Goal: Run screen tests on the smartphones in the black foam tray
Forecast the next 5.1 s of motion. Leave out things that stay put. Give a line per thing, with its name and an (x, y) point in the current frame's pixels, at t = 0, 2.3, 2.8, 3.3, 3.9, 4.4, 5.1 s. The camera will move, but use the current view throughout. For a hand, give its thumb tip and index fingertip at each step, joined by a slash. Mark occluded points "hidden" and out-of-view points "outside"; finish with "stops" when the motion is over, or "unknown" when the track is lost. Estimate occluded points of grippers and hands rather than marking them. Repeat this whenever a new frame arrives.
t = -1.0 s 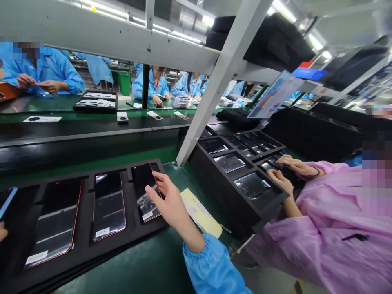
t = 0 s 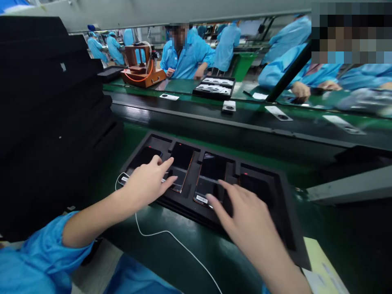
orange-edged smartphone: (179, 167) (170, 186) (170, 186) (170, 186) (168, 184) stops
orange-edged smartphone: (210, 179) (211, 200) (211, 200) (210, 196) (207, 193) stops
orange-edged smartphone: (257, 196) hidden hidden (256, 208) stops
left hand: (172, 178)/(171, 160) (138, 154)/(137, 155) (154, 166)/(150, 165) (160, 166)/(153, 166) (180, 180)/(179, 178) (168, 186)/(169, 183) (143, 173)/(150, 170)

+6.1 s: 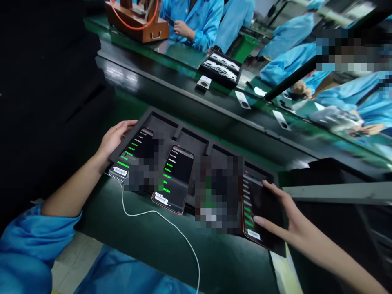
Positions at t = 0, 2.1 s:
white cable: (164, 217) (154, 213)
left hand: (131, 120)/(137, 123) outside/(255, 292)
right hand: (256, 214)/(262, 184) (269, 190)/(261, 173)

